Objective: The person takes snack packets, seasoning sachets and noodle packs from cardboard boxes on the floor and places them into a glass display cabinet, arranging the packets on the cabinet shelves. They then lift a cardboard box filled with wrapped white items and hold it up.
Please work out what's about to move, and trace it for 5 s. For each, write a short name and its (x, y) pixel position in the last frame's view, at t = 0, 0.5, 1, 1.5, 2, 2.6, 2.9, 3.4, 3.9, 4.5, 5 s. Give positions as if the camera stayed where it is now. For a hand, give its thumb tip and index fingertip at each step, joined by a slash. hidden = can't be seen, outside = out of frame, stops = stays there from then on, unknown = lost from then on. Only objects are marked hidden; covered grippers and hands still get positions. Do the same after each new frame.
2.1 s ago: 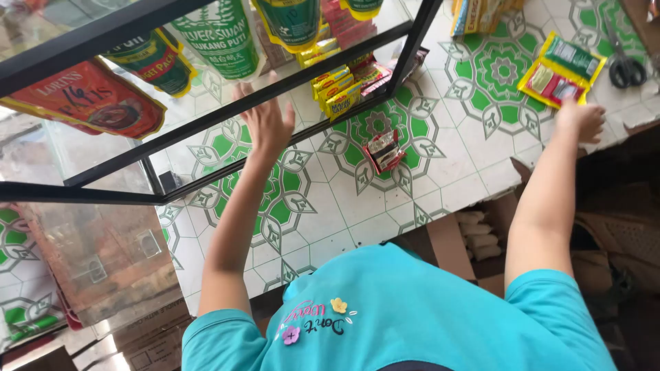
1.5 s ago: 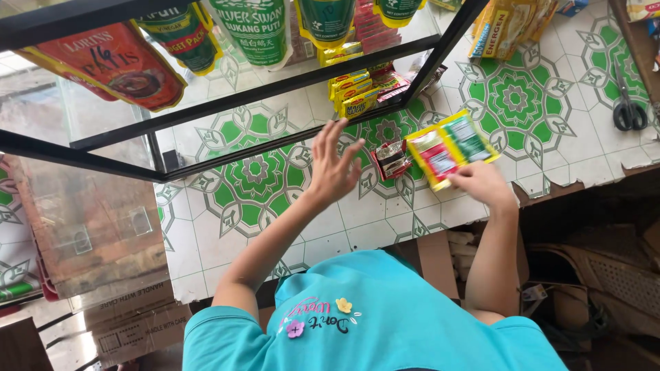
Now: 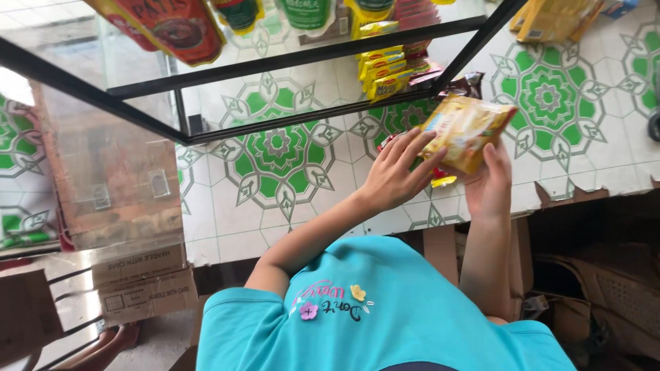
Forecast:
single yellow Energen packet: (466, 132) (380, 139) (338, 86) (339, 56) (341, 27) (331, 37) stops
strip of yellow Energen sachets: (557, 19) (557, 19) (557, 19) (557, 19) (557, 19) (557, 19) (557, 19) (593, 4) outside (544, 134) (499, 139)
left hand: (431, 174)/(444, 145) (355, 162)/(371, 147) (330, 96)/(309, 69) (319, 23)/(302, 3) (331, 53)/(328, 40) (365, 89)/(361, 69) (375, 126)/(368, 110) (422, 139)/(427, 127) (539, 169)/(546, 133) (513, 142)/(508, 144) (444, 152)/(429, 157)
right hand: (491, 146)/(482, 118) (401, 145)/(400, 131) (375, 132)/(380, 108) (398, 144)/(391, 131) (428, 151)/(420, 138) (518, 117)/(511, 106) (549, 28)/(582, 11) (602, 20)/(621, 27) outside (545, 203)/(577, 184) (545, 209)/(573, 195)

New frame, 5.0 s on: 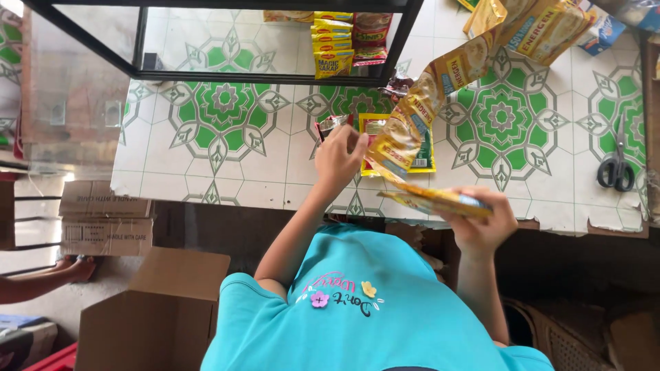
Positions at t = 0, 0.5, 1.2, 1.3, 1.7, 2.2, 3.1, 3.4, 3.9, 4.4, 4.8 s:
strip of yellow Energen sachets: (418, 129) (420, 143) (408, 140) (408, 145) (418, 157) (427, 157) (412, 183) (413, 178) (409, 185) (413, 191) (423, 216)
left hand: (369, 134)/(361, 140) (424, 158)/(432, 151) (418, 194)/(422, 198) (416, 201)/(425, 189) (419, 202)/(410, 184) (381, 141)/(387, 154) (386, 164)/(399, 144) (423, 219)/(403, 158) (417, 212)/(395, 155) (354, 192)/(352, 169) (359, 152)/(380, 184)
right hand: (441, 205)/(468, 195) (414, 240)/(458, 201) (439, 210)/(468, 197) (434, 203)/(458, 189) (429, 222)/(464, 171) (434, 210)/(457, 182) (423, 209)/(427, 176) (434, 189)/(455, 147) unknown

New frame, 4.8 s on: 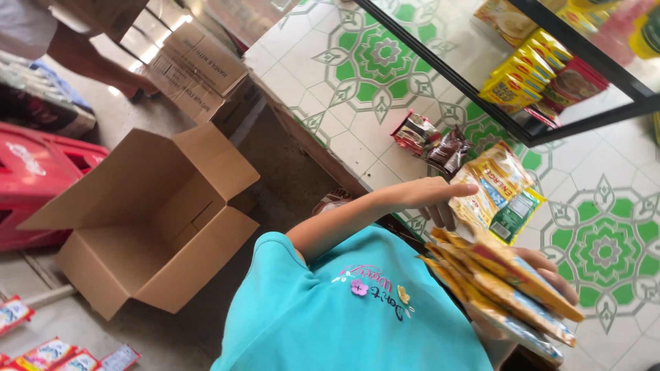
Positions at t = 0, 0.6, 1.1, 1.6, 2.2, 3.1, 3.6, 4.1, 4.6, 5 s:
strip of yellow Energen sachets: (497, 278) (491, 255) (488, 259) (494, 245) (461, 248) (484, 254) (484, 249) (479, 242) (474, 240) (473, 238)
left hand: (469, 183)/(455, 221) (450, 223)/(476, 202) (428, 282)/(456, 244) (449, 283)/(500, 237) (453, 172)/(467, 186) (440, 209)/(475, 198) (440, 203)/(474, 192) (432, 202)/(469, 189) (428, 201)/(464, 191) (422, 200)/(463, 191)
right hand: (490, 287)/(552, 273) (451, 294)/(533, 254) (471, 287)/(518, 264) (452, 288)/(500, 269) (443, 286)/(484, 266) (467, 292)/(514, 268) (445, 278)/(476, 274) (451, 273)/(501, 258) (444, 268)/(484, 253) (448, 272)/(501, 241)

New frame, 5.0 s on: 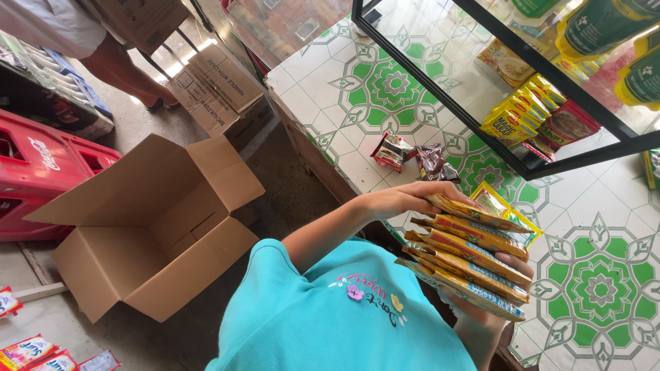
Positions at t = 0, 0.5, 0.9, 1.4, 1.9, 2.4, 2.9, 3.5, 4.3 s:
strip of yellow Energen sachets: (472, 256) (474, 257) (475, 257) (476, 257) (476, 257) (454, 236) (466, 210) (463, 76) (486, 85)
left hand: (425, 217)/(464, 210) (430, 218)/(469, 209) (432, 217)/(470, 209) (434, 217)/(473, 208) (434, 218)/(473, 208) (445, 210)/(471, 201) (443, 174)/(462, 168) (435, 123)/(430, 43) (479, 83)/(479, 27)
right hand: (447, 288)/(499, 260) (443, 287)/(472, 290) (444, 287)/(475, 280) (446, 288)/(483, 273) (446, 285)/(481, 275) (418, 256)/(436, 253) (454, 242)/(487, 208) (447, 113)/(482, 73) (470, 108)/(523, 66)

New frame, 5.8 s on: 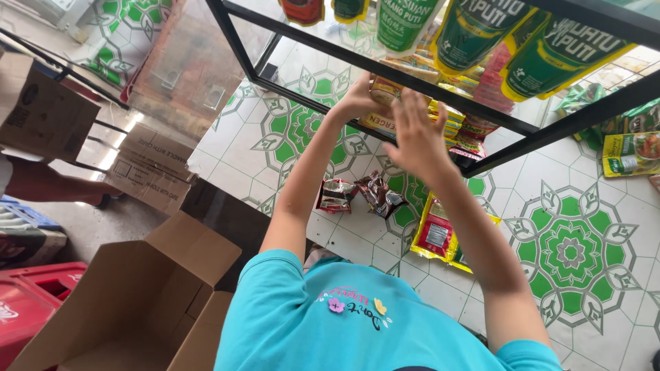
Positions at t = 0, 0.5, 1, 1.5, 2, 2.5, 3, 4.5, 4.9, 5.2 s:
single yellow Energen packet: (412, 68) (412, 68) (412, 68) (412, 68) (412, 68) (381, 89) hidden hidden hidden hidden
strip of yellow Energen sachets: (387, 105) (391, 105) (373, 104) (336, 138) (329, 141) (310, 139) (356, 102) (393, 98) (396, 102) (397, 96)
left hand: (390, 113)/(388, 70) (390, 114)/(387, 60) (369, 136)/(348, 63) (297, 172)/(323, 101) (318, 163)/(317, 129) (298, 161)/(298, 121) (346, 138)/(353, 64) (390, 103)/(385, 56) (399, 121)/(355, 73) (392, 130)/(366, 69)
right hand: (384, 148)/(397, 102) (395, 118)/(407, 55) (378, 126)/(380, 96) (337, 155)/(361, 114) (331, 143)/(347, 112) (377, 82)/(389, 59) (394, 66)/(406, 40) (424, 65)/(423, 52) (420, 77)/(432, 59) (405, 87)/(423, 63)

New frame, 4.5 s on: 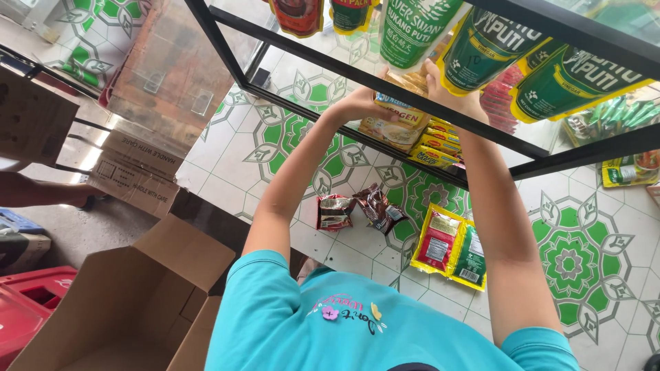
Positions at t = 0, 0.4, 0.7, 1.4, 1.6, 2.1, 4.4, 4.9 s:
left hand: (396, 118)/(389, 65) (405, 136)/(358, 85) (397, 143)/(370, 82) (342, 207)/(315, 180) (334, 224)/(313, 199) (313, 266)/(296, 243) unknown
right hand: (430, 76)/(428, 61) (426, 90)/(439, 70) (411, 100)/(429, 74) (367, 234)/(365, 200) (352, 248)/(348, 217) (327, 284)/(324, 254) (549, 300)/(553, 282) (579, 230)/(587, 216)

